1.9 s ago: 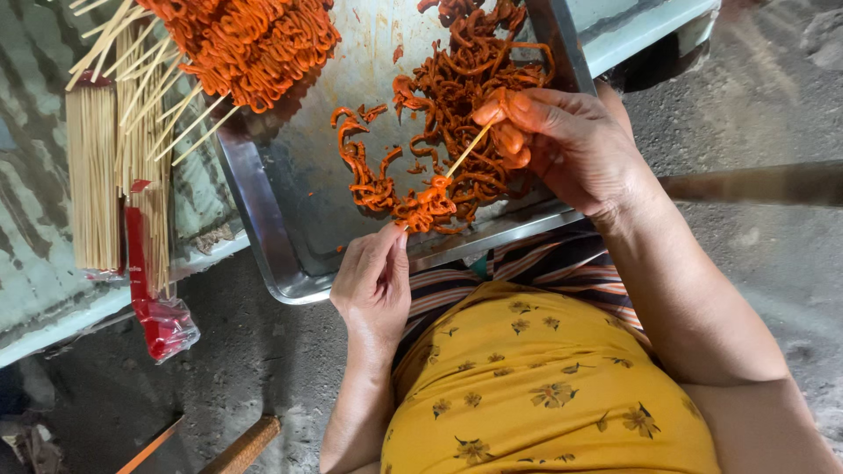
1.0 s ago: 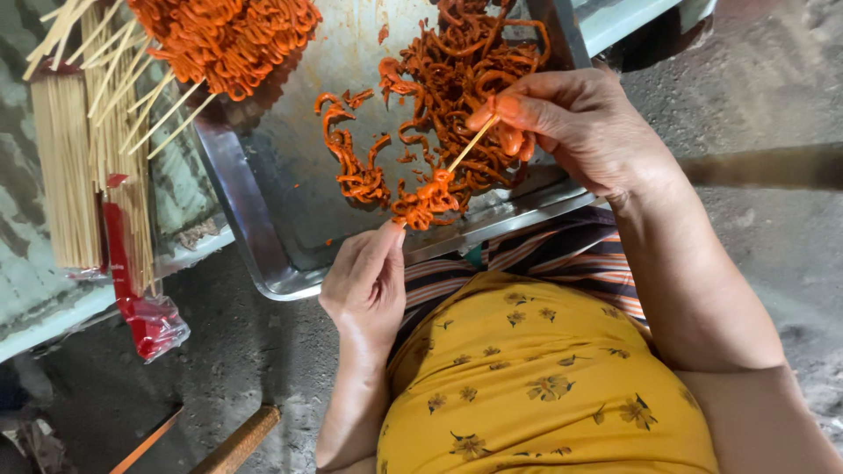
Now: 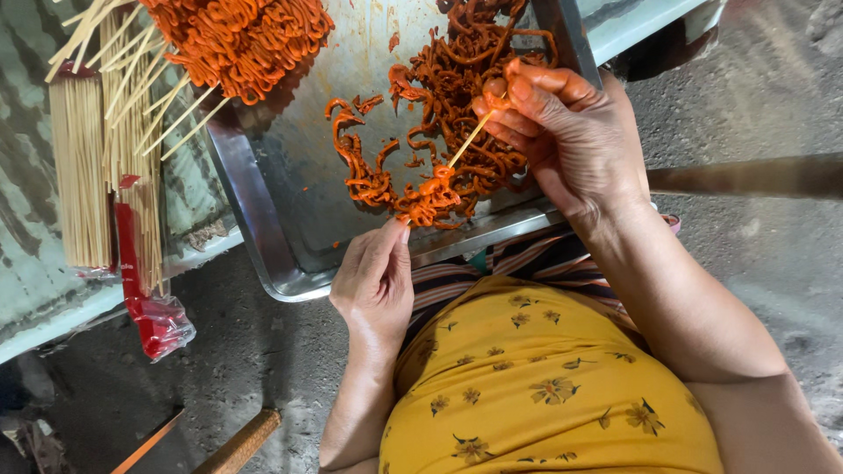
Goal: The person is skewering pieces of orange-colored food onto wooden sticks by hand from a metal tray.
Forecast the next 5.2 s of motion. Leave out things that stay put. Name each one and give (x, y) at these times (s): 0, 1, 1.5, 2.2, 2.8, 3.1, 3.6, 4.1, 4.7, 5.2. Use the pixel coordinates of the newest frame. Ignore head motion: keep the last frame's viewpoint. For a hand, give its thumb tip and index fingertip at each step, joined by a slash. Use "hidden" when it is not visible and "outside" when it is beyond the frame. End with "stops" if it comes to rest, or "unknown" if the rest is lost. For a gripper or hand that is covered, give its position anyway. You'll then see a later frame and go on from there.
wooden skewer threaded with orange food: (447, 171) (441, 172) (442, 147) (462, 146) (457, 142) (334, 139) (330, 132) (330, 129) (336, 122) (338, 124)
strip of orange food: (498, 92) (486, 101) (440, 154) (462, 152) (457, 144) (340, 128) (341, 121) (341, 123) (348, 127) (348, 130)
strip of orange food: hidden hidden hidden hidden hidden hidden hidden hidden (485, 138) (493, 106)
left hand: (403, 230)/(397, 219) (397, 236)/(391, 223) (401, 215)/(393, 203) (412, 215)/(406, 203) (416, 213)/(407, 199) (328, 209)/(320, 199) stops
right hand: (528, 86)/(518, 75) (503, 106)/(501, 90) (470, 160)/(445, 131) (474, 145)/(464, 125) (461, 158)/(457, 119) (482, 137)/(475, 103) (393, 216)/(360, 200) (510, 145)/(492, 110) (503, 138)/(488, 112) (514, 124)/(505, 89)

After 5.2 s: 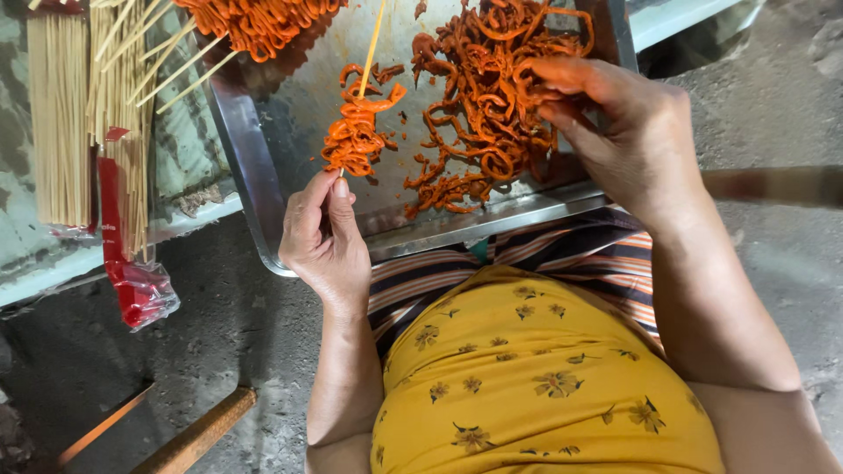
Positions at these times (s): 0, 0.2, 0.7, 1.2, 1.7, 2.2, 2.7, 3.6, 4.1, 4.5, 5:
wooden skewer threaded with orange food: (362, 95) (368, 98) (375, 107) (404, 118) (472, 159) (474, 161) (474, 161) (470, 159) (468, 161) stops
strip of orange food: (373, 103) (378, 106) (385, 114) (412, 124) (477, 165) (479, 167) (481, 165) (474, 164) (471, 165) (472, 167) (466, 174)
strip of orange food: (533, 92) (541, 111) (551, 98) (549, 107) (553, 103) (553, 112) (537, 112) (533, 87) (536, 93) (533, 97) (535, 115)
left hand: (341, 182)/(335, 172) (342, 185)/(337, 173) (345, 187)/(341, 176) (365, 188)/(357, 181) (413, 214)/(403, 203) (409, 214)/(403, 204) (419, 223)/(416, 207) (415, 220)/(408, 208) (413, 222)/(406, 210) (411, 221)/(405, 209) (403, 220)/(396, 208)
right hand: (552, 113)/(550, 75) (554, 113)/(560, 90) (592, 82)/(568, 65) (572, 94)/(563, 78) (586, 79)/(555, 86) (575, 87)/(556, 94) (550, 100)/(537, 90) (575, 73)/(545, 51) (569, 84)/(538, 78) (568, 83)/(530, 92) (558, 101)/(526, 105)

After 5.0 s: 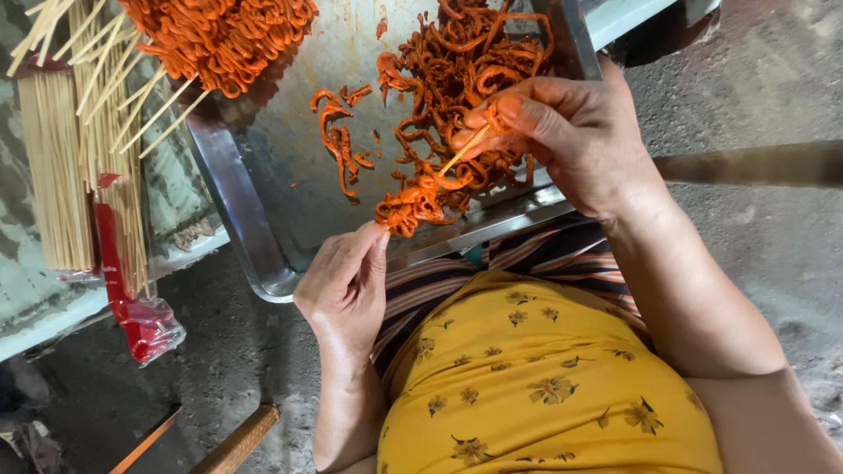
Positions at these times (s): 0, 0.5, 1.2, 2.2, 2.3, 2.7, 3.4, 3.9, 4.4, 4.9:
wooden skewer threaded with orange food: (437, 176) (449, 161) (440, 146) (456, 148) (464, 152) (430, 143) (451, 150) (463, 153) stops
strip of orange food: (497, 118) (447, 152) (439, 155) (456, 160) (461, 163) (438, 157) (449, 160) (461, 164) (456, 164) (449, 165)
left hand: (385, 234)/(375, 224) (397, 235)/(388, 224) (394, 222)/(383, 212) (406, 222)/(396, 211) (412, 225)/(402, 213) (391, 223)/(384, 212) (402, 226)/(392, 213) (411, 227)/(401, 217) stops
right hand: (515, 103)/(488, 109) (475, 150)/(456, 140) (467, 200)/(468, 156) (474, 179)/(471, 158) (485, 172)/(480, 159) (482, 175)/(481, 159) (488, 161)/(478, 143) (491, 171)/(483, 157) (502, 153)/(488, 132) (458, 164)/(445, 157)

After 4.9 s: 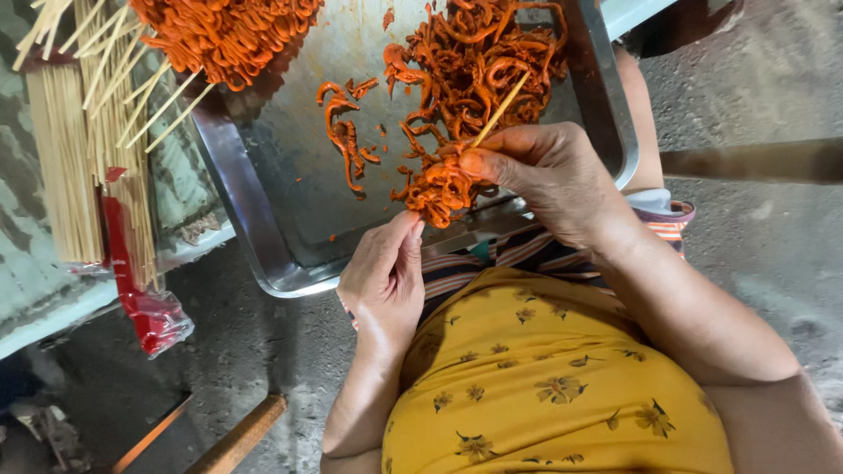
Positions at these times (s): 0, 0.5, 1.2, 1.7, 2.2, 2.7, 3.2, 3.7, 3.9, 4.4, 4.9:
wooden skewer threaded with orange food: (472, 147) (395, 125) (399, 124) (417, 136) (449, 157) (453, 162) (454, 162) (447, 159) (450, 161) (440, 144) (447, 150)
strip of orange food: (462, 161) (397, 134) (400, 133) (415, 146) (444, 166) (447, 171) (448, 171) (442, 169) (446, 170) (438, 154) (442, 160)
strip of orange food: hidden (529, 65) (528, 109) (517, 120) (515, 119) (521, 104) (514, 109) (502, 118) (505, 118) (486, 87) (493, 83)
left hand: (417, 225)/(408, 215) (366, 207)/(357, 201) (365, 208)/(357, 201) (376, 212)/(366, 206) (400, 226)/(387, 219) (402, 231)/(390, 219) (399, 239)/(390, 227) (392, 230)/(380, 221) (395, 233)/(384, 222) (395, 223)/(384, 216) (403, 227)/(391, 218)
right hand: (472, 160)/(458, 153) (545, 79)/(543, 60) (540, 99)/(515, 93) (535, 83)/(507, 89) (535, 88)/(520, 75) (538, 73)/(527, 64) (532, 84)/(525, 68) (526, 93)/(520, 81) (531, 93)/(524, 76) (539, 79)/(503, 68) (533, 79)/(519, 63)

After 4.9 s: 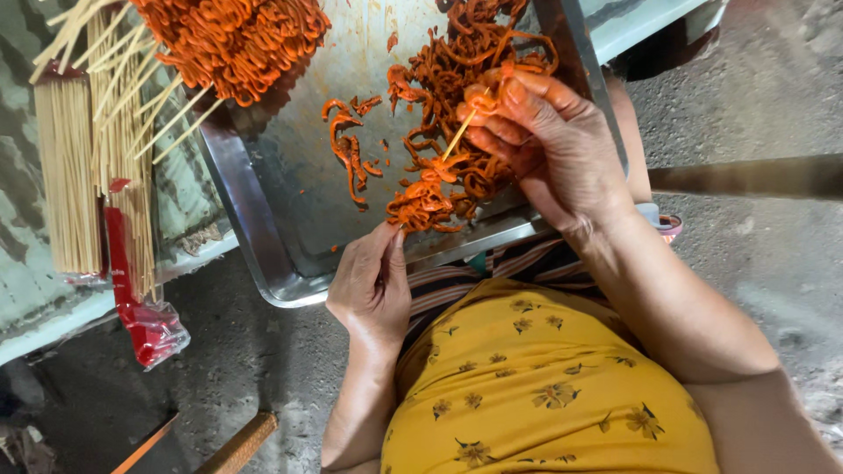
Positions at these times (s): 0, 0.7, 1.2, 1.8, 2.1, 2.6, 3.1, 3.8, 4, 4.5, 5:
wooden skewer threaded with orange food: (443, 161) (446, 167) (445, 166) (452, 149) (453, 143) (438, 138) (366, 128) (366, 128) (373, 122) (372, 130) (371, 122)
strip of orange food: (486, 97) (491, 107) (491, 103) (451, 147) (451, 145) (442, 134) (368, 122) (367, 123) (374, 121) stops
left hand: (399, 234)/(388, 225) (398, 241)/(389, 231) (399, 239)/(388, 227) (403, 228)/(395, 217) (408, 220)/(397, 210) (387, 218)/(380, 208) (345, 216)/(336, 205) (345, 214)/(339, 205) stops
right hand: (524, 95)/(510, 80) (513, 109)/(513, 85) (525, 94)/(495, 79) (458, 144)/(440, 133) (452, 170)/(436, 129) (465, 167)/(468, 106) (526, 151)/(525, 136) (498, 218)/(471, 195) (519, 141)/(511, 110) (510, 236)/(480, 207) (514, 75)/(500, 45)

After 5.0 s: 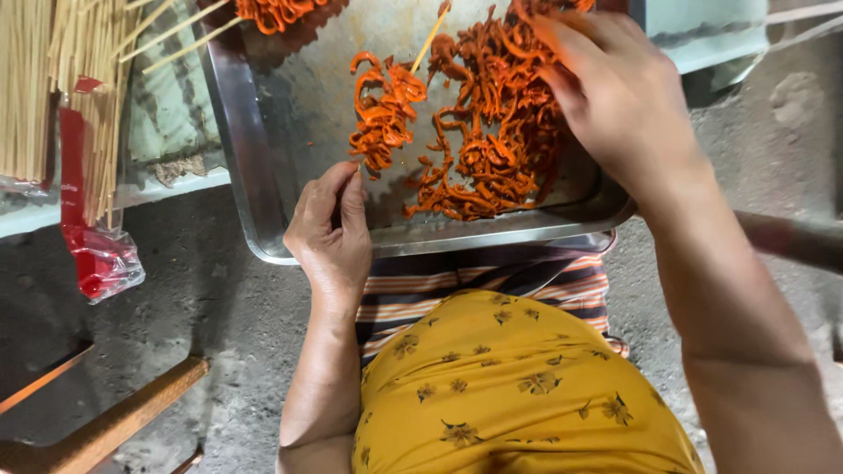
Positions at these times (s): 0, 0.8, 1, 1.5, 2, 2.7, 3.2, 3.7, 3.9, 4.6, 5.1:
wooden skewer threaded with orange food: (402, 90) (406, 95) (405, 97) (403, 94) (411, 96) (410, 97) (425, 107) (424, 110) (426, 114) (435, 118) (476, 145)
strip of orange food: (404, 87) (412, 85) (412, 87) (410, 85) (417, 87) (416, 89) (428, 106) (428, 109) (429, 114) (439, 117) (479, 146)
strip of orange food: hidden hidden hidden hidden (526, 142) (540, 132) (550, 135) (534, 127) (519, 144) (550, 124) (563, 118)
left hand: (354, 174)/(351, 165) (359, 174)/(354, 166) (362, 175)/(357, 166) (360, 175)/(356, 166) (360, 176)/(356, 167) (361, 176)/(354, 167) (368, 182)/(364, 171) (368, 183)/(366, 171) (373, 186)/(370, 175) (380, 185)/(377, 175) (409, 212)/(406, 199)
right hand: (557, 77)/(554, 43) (524, 206)/(510, 178) (528, 146)/(523, 125) (587, 130)/(581, 96) (538, 149)/(541, 141) (574, 130)/(553, 101) (570, 120)/(577, 100) (561, 147)/(541, 118) (538, 152)/(530, 131) (548, 137)/(552, 110) (587, 121)/(588, 96)

